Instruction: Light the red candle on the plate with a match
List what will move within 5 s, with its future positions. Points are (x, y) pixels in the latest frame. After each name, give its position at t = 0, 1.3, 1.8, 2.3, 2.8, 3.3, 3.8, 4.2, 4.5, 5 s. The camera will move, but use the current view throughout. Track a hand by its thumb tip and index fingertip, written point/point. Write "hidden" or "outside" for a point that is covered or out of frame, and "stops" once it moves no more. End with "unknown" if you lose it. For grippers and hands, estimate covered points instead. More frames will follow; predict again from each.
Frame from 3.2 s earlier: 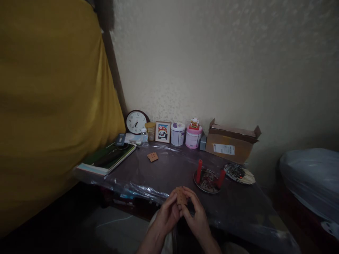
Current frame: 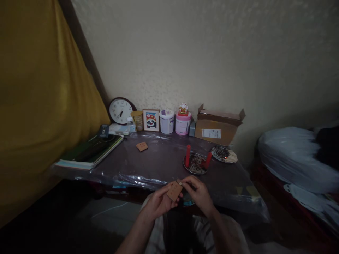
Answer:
small brown matchbox: (175, 191) (175, 195) (175, 195) (175, 195) (177, 192) (177, 192) (173, 189) (171, 187) (171, 187) (175, 183)
left hand: (171, 185)/(179, 184) (172, 188)/(180, 186) (172, 189)/(181, 183) (172, 189)/(180, 181) (173, 189)/(176, 178) (172, 189)/(176, 178) (169, 186)/(172, 175) (167, 184)/(171, 175) (167, 184)/(171, 178) (168, 187)/(171, 175)
right hand: (183, 182)/(181, 184) (183, 186)/(181, 190) (183, 182)/(181, 182) (187, 179)/(187, 182) (188, 177)/(188, 180) (188, 177)/(188, 179) (182, 186)/(181, 177) (175, 195)/(175, 177) (175, 193)/(175, 180) (178, 189)/(179, 179)

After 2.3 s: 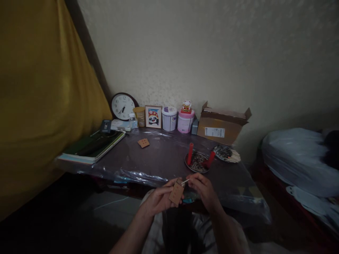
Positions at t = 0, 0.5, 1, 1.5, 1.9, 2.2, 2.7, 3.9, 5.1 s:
small brown matchbox: (177, 193) (178, 191) (178, 190) (175, 187) (173, 185) (172, 185) (177, 181) (170, 181) (172, 172)
wooden matchstick: (185, 181) (186, 179) (186, 178) (186, 180) hidden hidden hidden (187, 178) (180, 170)
left hand: (173, 188)/(181, 179) (174, 188)/(178, 176) (174, 188)/(177, 176) (170, 184)/(173, 173) (169, 182)/(173, 173) (169, 182)/(173, 176) (170, 185)/(173, 173) (164, 180)/(168, 176) (169, 173)/(170, 170)
right hand: (190, 178)/(189, 181) (191, 176)/(191, 179) (191, 176)/(191, 178) (184, 185)/(183, 175) (177, 193)/(177, 176) (177, 191)/(177, 179) (180, 187)/(181, 177) (192, 178)/(190, 176) (185, 176)/(181, 173)

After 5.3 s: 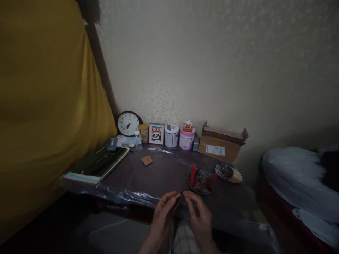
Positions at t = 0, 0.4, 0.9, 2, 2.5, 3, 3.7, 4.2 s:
wooden matchstick: (184, 195) (186, 192) (186, 189) (188, 187) (193, 190) (187, 191) (199, 185) (190, 192)
right hand: (188, 201)/(185, 196) (191, 199)/(187, 195) (194, 196)/(188, 193) (193, 195)/(189, 192) (197, 193)/(194, 192) (194, 200)/(189, 196) (201, 189)/(200, 188) (194, 200)/(190, 197)

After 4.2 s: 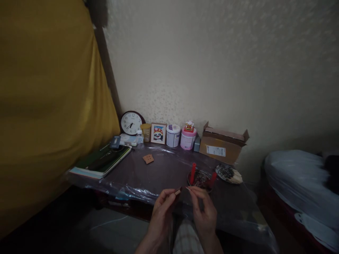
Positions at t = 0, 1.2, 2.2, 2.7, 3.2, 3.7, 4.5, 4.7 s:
small brown matchbox: (178, 192) (169, 192) (167, 193) stops
wooden matchstick: (189, 188) (198, 182) (203, 178) (203, 174) (202, 168) (204, 164) (200, 165) (200, 165)
left hand: (175, 194)/(176, 192) (166, 194)/(168, 191) (165, 195)/(167, 193) (164, 196)/(166, 194) (163, 195)/(165, 193) stops
right hand: (192, 196)/(188, 193) (202, 184)/(201, 186) (209, 180)/(207, 182) (209, 176)/(208, 177) (208, 171)/(207, 172) (208, 168)/(209, 167) (205, 167)/(204, 168) (205, 167)/(203, 168)

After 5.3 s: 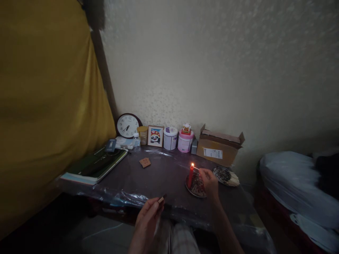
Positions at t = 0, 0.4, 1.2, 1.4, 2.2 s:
wooden matchstick: (196, 169) (196, 168) (227, 167) (232, 172) (248, 189)
right hand: (200, 170)/(199, 171) (201, 171)/(200, 172) (231, 168)/(234, 172) (259, 171)/(252, 179) (254, 191)/(253, 192)

